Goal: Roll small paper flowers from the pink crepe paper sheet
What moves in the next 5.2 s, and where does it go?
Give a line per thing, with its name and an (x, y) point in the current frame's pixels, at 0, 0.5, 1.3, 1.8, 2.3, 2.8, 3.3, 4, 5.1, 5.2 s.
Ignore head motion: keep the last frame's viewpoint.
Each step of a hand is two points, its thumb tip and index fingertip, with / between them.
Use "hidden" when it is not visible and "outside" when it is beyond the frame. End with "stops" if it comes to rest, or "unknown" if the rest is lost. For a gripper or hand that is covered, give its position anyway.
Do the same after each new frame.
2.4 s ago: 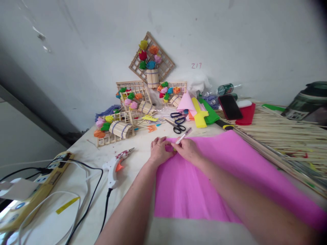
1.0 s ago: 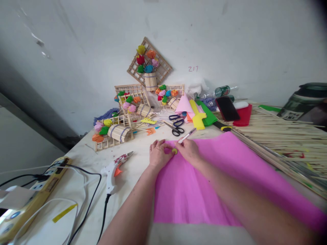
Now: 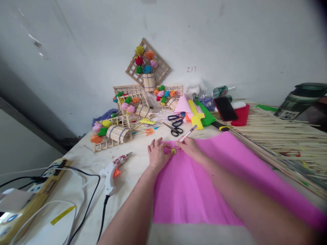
white pen: (186, 135) (185, 136) (185, 136) (185, 136) (185, 137) (183, 138) (182, 139) stops
right hand: (176, 142)/(177, 145) (176, 143)/(178, 146) (177, 144)/(178, 147) (178, 145)/(179, 149) (176, 146)/(177, 149) (176, 148)/(176, 150) (176, 148)/(177, 151) (174, 149)/(175, 152) stops

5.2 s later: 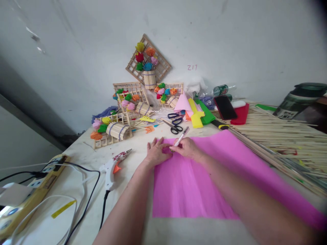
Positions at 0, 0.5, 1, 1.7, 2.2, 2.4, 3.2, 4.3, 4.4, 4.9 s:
white pen: (180, 138) (180, 138) (182, 137) (185, 147) (185, 146) (184, 145) (193, 138) (188, 144) (190, 143) (193, 143)
small yellow round template: (172, 150) (172, 149) (172, 149) (173, 148) (173, 148) (174, 147) (184, 142) (181, 148) stops
right hand: (171, 148)/(174, 149) (171, 148)/(173, 149) (172, 145)/(173, 147) (175, 144)/(172, 139) (177, 146)/(173, 141) (177, 145)/(174, 141) (185, 140)/(181, 137) (180, 139)/(178, 142) stops

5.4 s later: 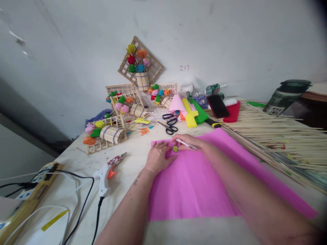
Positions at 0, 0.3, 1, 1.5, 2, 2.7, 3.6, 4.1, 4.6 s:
white pen: (186, 144) (185, 144) (183, 145) (187, 130) (181, 134) (177, 135) stops
left hand: (176, 157)/(174, 147) (176, 157)/(177, 149) (175, 156)/(177, 150) (176, 156)/(178, 150) (180, 163)/(177, 150) (183, 167)/(176, 150) stops
right hand: (176, 147)/(173, 144) (174, 140)/(173, 143) (174, 141)/(173, 143) (177, 131)/(174, 130) (173, 144)/(172, 145) (170, 145)/(172, 147) stops

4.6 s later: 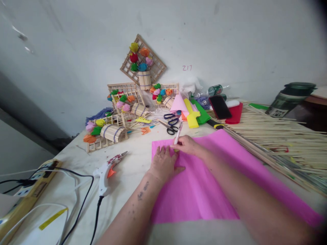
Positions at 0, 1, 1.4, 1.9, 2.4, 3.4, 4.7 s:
white pen: (178, 135) (177, 136) (179, 134) (180, 133) (180, 133) (180, 133) (186, 134)
left hand: (184, 167)/(177, 152) (184, 168)/(176, 152) (186, 164)/(178, 152) (181, 160)/(179, 148) (181, 161)/(178, 149) unknown
right hand: (171, 146)/(174, 148) (171, 148)/(174, 149) (172, 145)/(173, 147) (173, 141)/(174, 143) (172, 142)/(176, 144) (175, 142)/(177, 144) (177, 141)/(180, 144)

